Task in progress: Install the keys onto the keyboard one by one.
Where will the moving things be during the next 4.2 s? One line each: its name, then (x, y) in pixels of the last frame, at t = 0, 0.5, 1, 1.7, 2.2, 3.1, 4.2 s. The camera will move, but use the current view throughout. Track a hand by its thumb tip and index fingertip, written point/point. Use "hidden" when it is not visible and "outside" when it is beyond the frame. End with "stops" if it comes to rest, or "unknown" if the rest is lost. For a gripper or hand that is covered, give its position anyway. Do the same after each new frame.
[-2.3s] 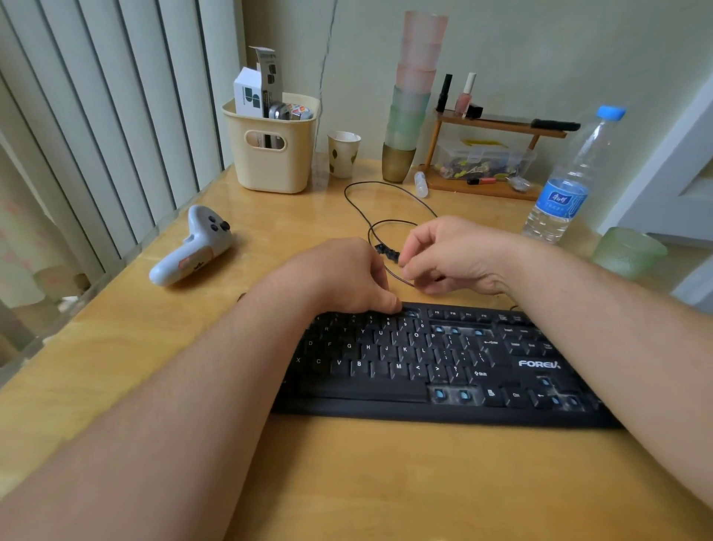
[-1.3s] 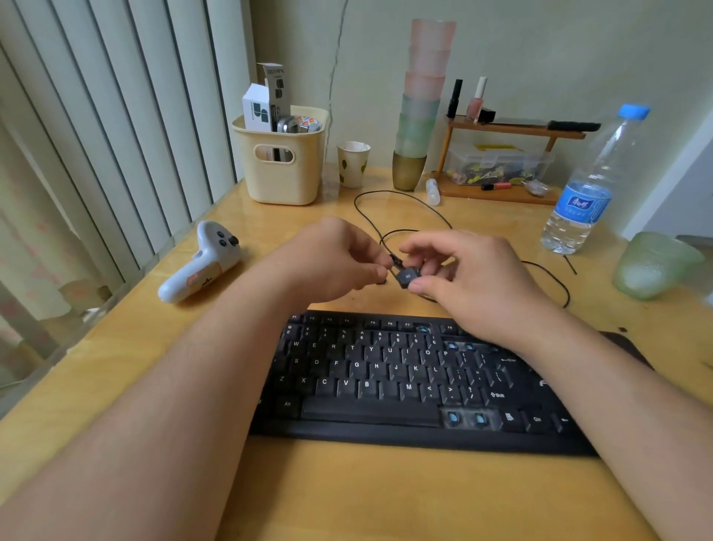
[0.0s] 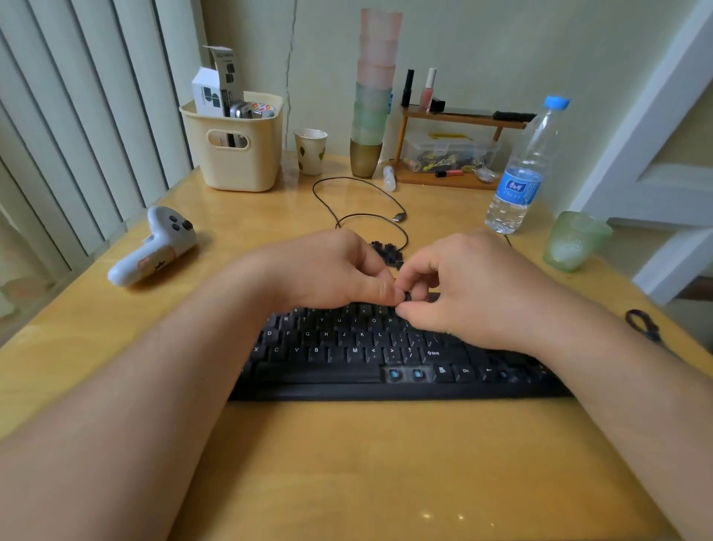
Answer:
black Alt keycap: (407, 297) (402, 368) (392, 376) (393, 380) (394, 372) stops
left hand: (404, 297)/(397, 303) (397, 354)/(402, 329) (398, 370)/(395, 335) (394, 373)/(390, 337) (374, 303)/(363, 285) (340, 277)/(337, 277) (400, 273)/(388, 253)
right hand: (398, 309)/(397, 303) (398, 380)/(397, 360) (392, 379)/(402, 380) (398, 381)/(415, 402) (405, 348)/(415, 351) (413, 265)/(411, 261) (406, 259)/(399, 246)

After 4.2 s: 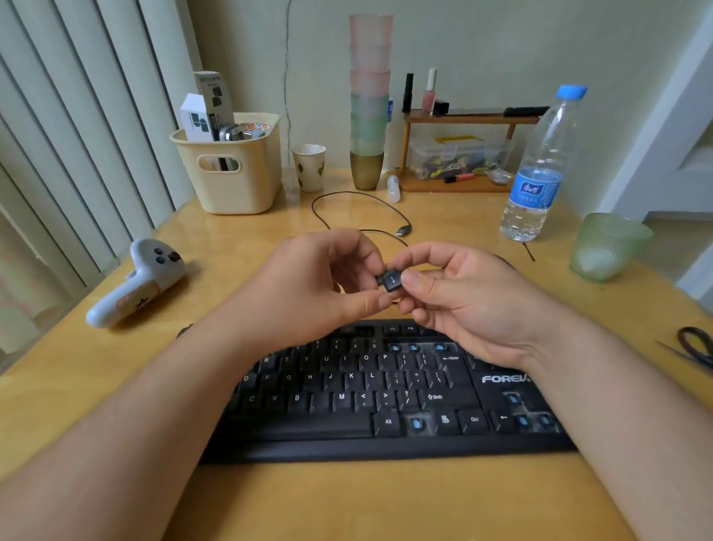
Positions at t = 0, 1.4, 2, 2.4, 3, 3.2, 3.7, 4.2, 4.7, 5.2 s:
black arrow keycap: (391, 280) (393, 270) (406, 262) (474, 307) (518, 369) (531, 388) (563, 432) (555, 428) (562, 436) (567, 434)
left hand: (392, 304)/(377, 280) (391, 295)/(383, 240) (398, 281)/(402, 290) (464, 309)/(460, 331) (503, 405)/(504, 400) (514, 431)/(516, 417) (523, 458)/(531, 407) (519, 462)/(523, 396) (536, 484)/(561, 402) (522, 461)/(529, 390)
right hand: (399, 286)/(390, 272) (390, 287)/(375, 257) (386, 286)/(399, 252) (462, 334)/(471, 303) (580, 420)/(580, 387) (586, 427)/(583, 396) (550, 430)/(544, 399) (539, 423)/(545, 411) (566, 424)/(538, 409) (605, 462)/(575, 400)

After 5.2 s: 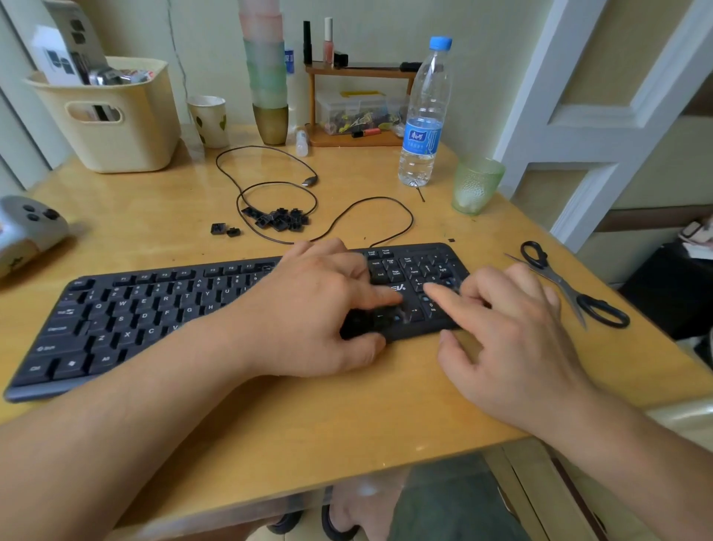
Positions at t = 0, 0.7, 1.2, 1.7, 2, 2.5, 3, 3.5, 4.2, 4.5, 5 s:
small black function keycap: (233, 232) (233, 232) (233, 232) (233, 232) (233, 232) (246, 197) (268, 193) (262, 199) (269, 243) (275, 266) (276, 266)
left hand: (385, 338)/(399, 292) (408, 341)/(414, 295) (163, 209)/(181, 217) (196, 217)/(215, 214) (185, 227)/(211, 225) (240, 209)/(231, 193) (260, 204)/(250, 190) (244, 198)/(256, 195) (253, 235)/(256, 223) (243, 248)/(249, 252) (248, 249)/(255, 252)
right hand: (450, 333)/(432, 295) (452, 278)/(424, 261) (233, 234)/(229, 224) (247, 211)/(228, 218) (239, 220)/(228, 215) (251, 198)/(231, 197) (271, 185)/(259, 180) (257, 205)/(237, 182) (260, 241)/(260, 242) (262, 267)/(265, 264) (263, 271)/(264, 262)

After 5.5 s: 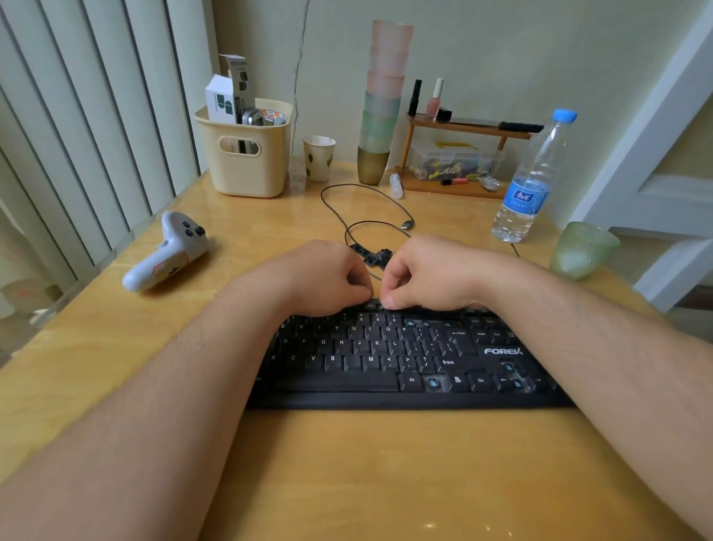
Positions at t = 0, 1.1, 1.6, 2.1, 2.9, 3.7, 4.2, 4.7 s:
black Windows keycap: hidden hidden hidden hidden hidden (406, 254) (414, 245) (450, 268)
left hand: (368, 288)/(372, 294) (367, 289)/(372, 292) (370, 290)/(373, 297) (367, 287)/(371, 292) (334, 270)/(341, 270) (391, 241)/(398, 257) (399, 245)/(405, 254) (446, 266)/(432, 278)
right hand: (382, 302)/(384, 304) (382, 303)/(380, 304) (382, 300)/(381, 301) (384, 286)/(391, 281) (399, 276)/(415, 287) (410, 261)/(404, 243) (414, 253)/(411, 234) (449, 271)/(437, 262)

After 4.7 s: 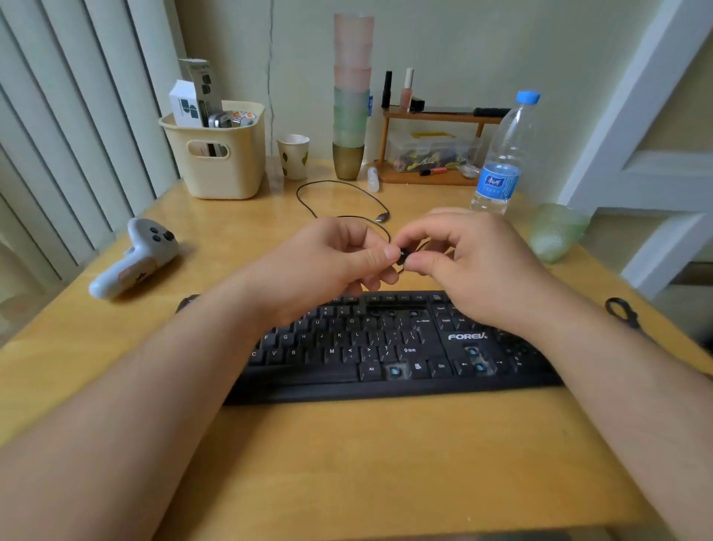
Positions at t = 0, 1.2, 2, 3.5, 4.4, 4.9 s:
black Windows keycap: (402, 257) (408, 283) (394, 367) stops
black numpad keycap: hidden hidden hidden hidden (369, 252) (361, 234)
left hand: (397, 255)/(389, 267) (399, 282)/(390, 291) (384, 262)/(382, 266) (388, 277)/(385, 278) (340, 277)/(341, 280) (370, 247)/(361, 233)
right hand: (405, 260)/(390, 251) (410, 290)/(403, 280) (398, 359)/(391, 359) (401, 376)/(386, 380) (376, 255)/(372, 255) (370, 227)/(360, 234)

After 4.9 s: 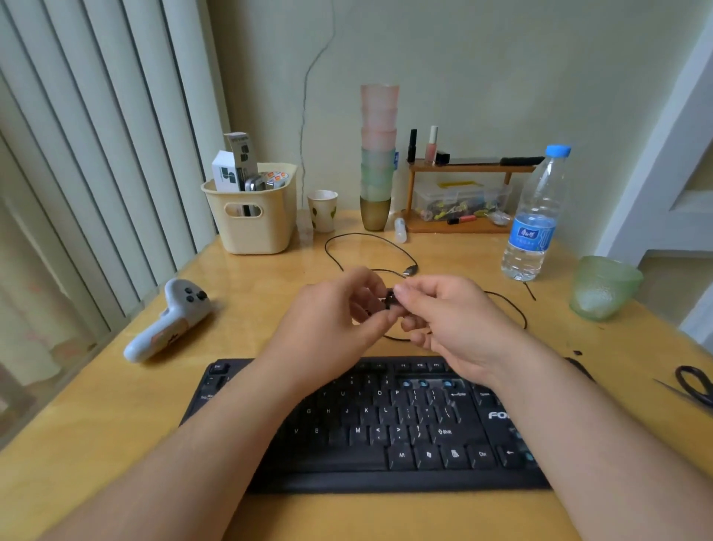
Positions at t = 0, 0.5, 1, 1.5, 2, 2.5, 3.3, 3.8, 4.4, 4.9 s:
black numpad keycap: (389, 298) (409, 293) (401, 290) (408, 289) (461, 320) (617, 384) (586, 428) (592, 438) hidden hidden
left hand: (398, 313)/(388, 299) (413, 308)/(411, 284) (391, 287)/(392, 272) (400, 295)/(395, 277) (462, 330)/(440, 286) (534, 353)/(564, 328) (536, 417)/(589, 416) (550, 433)/(600, 424) (568, 427)/(605, 408) (474, 335)/(474, 338)
right hand: (398, 290)/(387, 297) (414, 287)/(393, 291) (411, 294)/(402, 272) (409, 296)/(402, 271) (462, 326)/(451, 306) (619, 393)/(600, 381) (595, 430)/(595, 436) (624, 455)/(579, 437) (630, 417)/(603, 415) (494, 334)/(478, 332)

